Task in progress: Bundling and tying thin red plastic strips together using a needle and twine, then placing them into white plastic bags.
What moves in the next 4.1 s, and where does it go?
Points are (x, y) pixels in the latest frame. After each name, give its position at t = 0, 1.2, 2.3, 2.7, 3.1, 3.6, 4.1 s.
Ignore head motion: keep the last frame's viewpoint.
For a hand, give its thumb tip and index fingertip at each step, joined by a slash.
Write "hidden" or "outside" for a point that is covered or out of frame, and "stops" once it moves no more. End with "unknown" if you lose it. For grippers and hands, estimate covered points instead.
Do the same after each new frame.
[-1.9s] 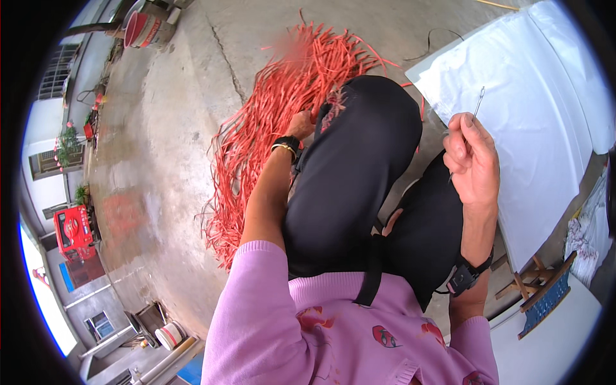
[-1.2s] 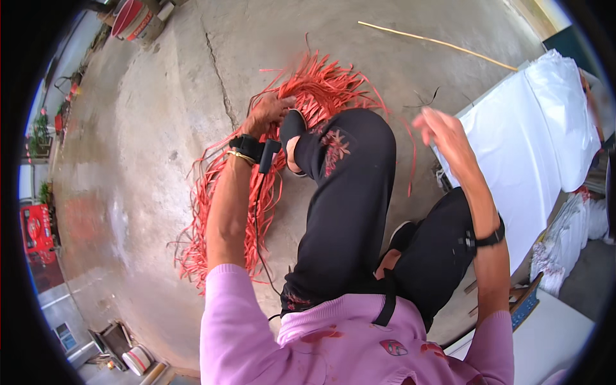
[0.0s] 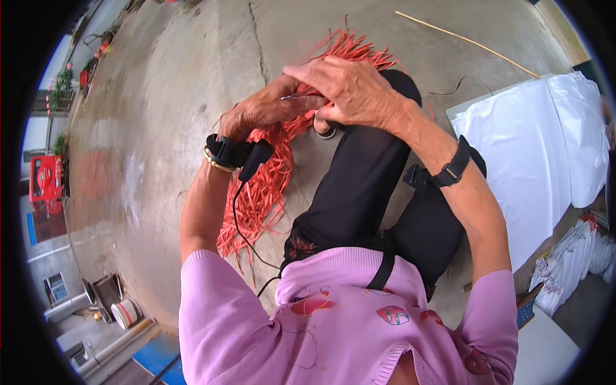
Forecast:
large metal needle: (296, 95) hidden (513, 285) (498, 261) (486, 243) hidden hidden
bundle of red plastic strips: (277, 135) (226, 37) (493, 291) (532, 237) (473, 229) (472, 228) (464, 228)
left hand: (323, 98)/(323, 88) (116, 103)/(117, 94) (507, 315)/(522, 294) (571, 238)/(564, 234) (467, 241)/(463, 244) (457, 250)/(453, 249) (486, 221)/(476, 217)
right hand: (323, 111)/(299, 74) (540, 42)/(541, 37) (534, 277)/(538, 283) (590, 239)/(599, 246) (479, 248)/(469, 254) (461, 230)/(451, 230) (459, 229)/(450, 228)

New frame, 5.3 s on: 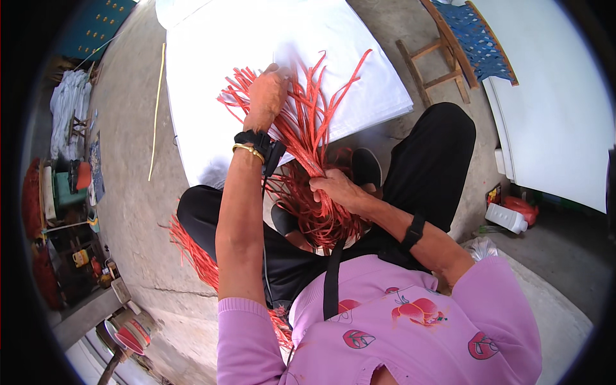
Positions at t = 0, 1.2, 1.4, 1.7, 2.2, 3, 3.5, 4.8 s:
left hand: (285, 77)/(287, 73) (267, 100)/(266, 94) (261, 89)/(260, 82) (270, 87)/(272, 78) (256, 75)/(258, 72) (297, 87)/(295, 81) (277, 67)/(273, 66) (291, 75)/(289, 74)

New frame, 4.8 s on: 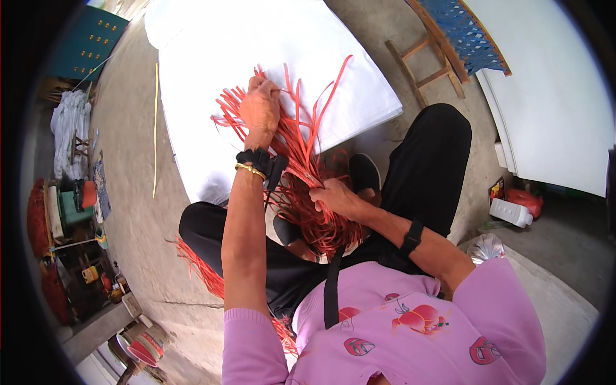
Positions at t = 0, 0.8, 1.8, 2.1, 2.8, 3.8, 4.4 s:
bundle of red plastic strips: (311, 179) (311, 179) (306, 183) (311, 195) (309, 183) (270, 196) (263, 182)
left hand: (280, 87)/(278, 87) (280, 90)/(285, 86) (297, 186)/(319, 190) (280, 130)/(293, 138) (305, 176)/(338, 182) (176, 117)/(196, 128) (185, 128)/(206, 133)
right hand: (318, 194)/(321, 205) (316, 193)/(320, 202) (310, 199)/(321, 217) (328, 217)/(347, 233) (313, 183)/(323, 199) (327, 221)/(341, 230) (324, 210)/(337, 202)

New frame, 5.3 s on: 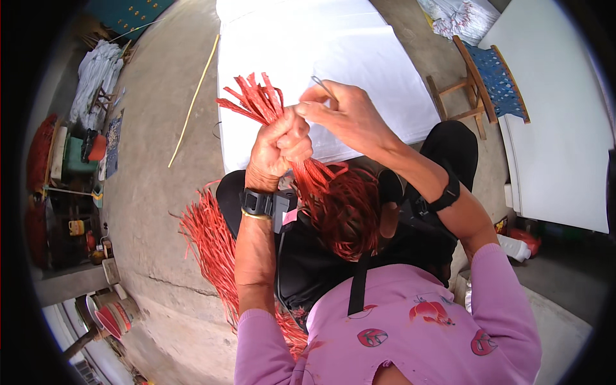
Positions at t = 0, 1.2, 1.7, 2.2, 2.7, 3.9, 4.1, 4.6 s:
large metal needle: (325, 89) (345, 110) (322, 94) (323, 101) (322, 104) (388, 126) (394, 114) (397, 98)
bundle of red plastic strips: (310, 175) (318, 173) (312, 167) (315, 169) (317, 174) (342, 188) (353, 190) (362, 187)
single red plastic strip: hidden (334, 148) (309, 134) (313, 138) (314, 139) (420, 157) (432, 154) (396, 153)
white plastic bag: (322, 72) (322, 72) (322, 72) (322, 72) (322, 72) (322, 72) (322, 72) (332, 89)
left hand: (281, 108)/(292, 132) (311, 105)/(321, 106) (311, 105)/(312, 105) (318, 106)/(319, 103) (321, 108)/(321, 105) (343, 129)/(339, 126) (359, 135)/(353, 126) (367, 127)/(363, 123)
right hand: (312, 108)/(318, 108) (321, 115)/(325, 123) (336, 97)/(342, 107) (334, 101)/(341, 107) (336, 103)/(344, 110) (400, 114)/(409, 116) (409, 114)/(419, 116) (410, 105)/(419, 107)

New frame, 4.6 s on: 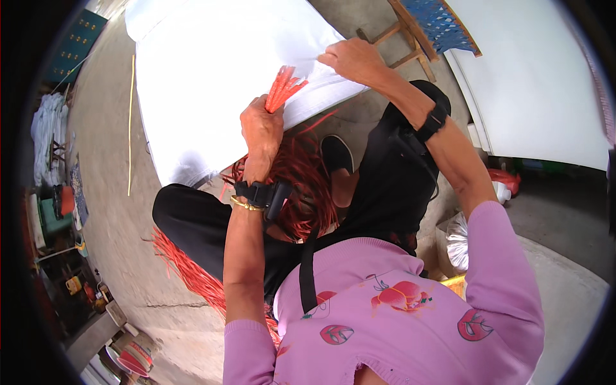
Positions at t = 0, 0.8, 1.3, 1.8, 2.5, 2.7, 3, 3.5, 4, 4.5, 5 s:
large metal needle: (310, 60) (296, 18) (244, 56) (256, 61) (257, 54) (258, 52) (273, 69) (220, 70) hidden hidden hidden
bundle of red plastic strips: (292, 166) (302, 165) (283, 144) (289, 152) (298, 164) (293, 166) (281, 167) (280, 179) (279, 181) (248, 186) (252, 184)
single red plastic strip: (322, 118) (351, 102) (309, 115) (320, 111) (321, 112) (326, 105) (331, 106) (288, 119) (283, 140) (295, 119) (295, 126)
white plastic bag: (241, 72) (228, 51) (213, 48) (213, 59) (212, 70) (214, 69) (212, 67) (200, 73) (203, 74) (209, 69) (204, 72)
left hand: (281, 101)/(276, 98) (281, 54)/(274, 49) (238, 71)/(249, 78) (255, 86)/(254, 95) (277, 84)/(272, 70) (269, 96)/(261, 79) (239, 101)/(237, 94) (232, 110)/(222, 92) (230, 102)/(225, 95) (185, 137)/(179, 130) (199, 120)/(195, 112)
right hand: (325, 63)/(338, 62) (328, 39)/(332, 23) (275, 73)/(273, 60) (281, 68)/(292, 68) (275, 78)/(289, 75) (281, 50)/(300, 62) (294, 59)/(323, 59) (240, 66)/(267, 78) (234, 93)/(258, 86) (230, 91)/(270, 76) (232, 102)/(238, 87)

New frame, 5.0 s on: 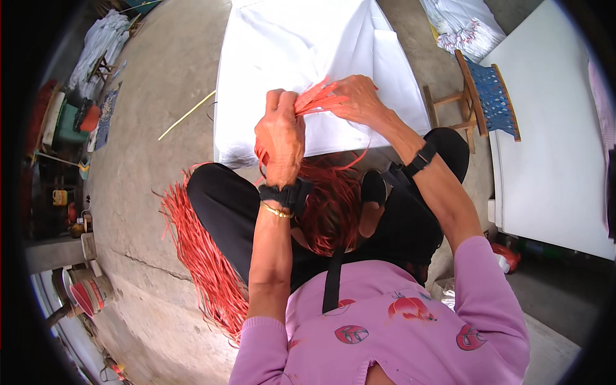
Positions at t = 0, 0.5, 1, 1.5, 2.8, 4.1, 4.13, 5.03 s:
large metal needle: hidden (289, 78) hidden hidden (296, 94) (303, 83) (304, 84) (298, 90)
bundle of red plastic strips: (318, 181) (321, 183) (326, 185) (324, 175) (321, 167) (322, 153) (321, 152) (294, 150)
single red plastic strip: (367, 149) (358, 158) (363, 151) (364, 141) (355, 136) (359, 124) (360, 124) (325, 61)
white plastic bag: (294, 67) (292, 66) (291, 66) (300, 65) (288, 62) (287, 61) (287, 60) (295, 47)
left hand: (294, 105)/(295, 97) (292, 105)/(292, 93) (295, 99)/(296, 90) (279, 106)/(269, 96) (288, 108)/(284, 104) (298, 98)/(291, 96) (294, 98)/(286, 96) (287, 81)/(287, 71)
right hand: (323, 105)/(332, 96) (305, 86)/(321, 89) (302, 88)/(318, 87) (306, 81)/(337, 87) (311, 91)/(335, 90) (323, 78)/(344, 76) (326, 80)/(347, 77) (308, 102)/(316, 98)

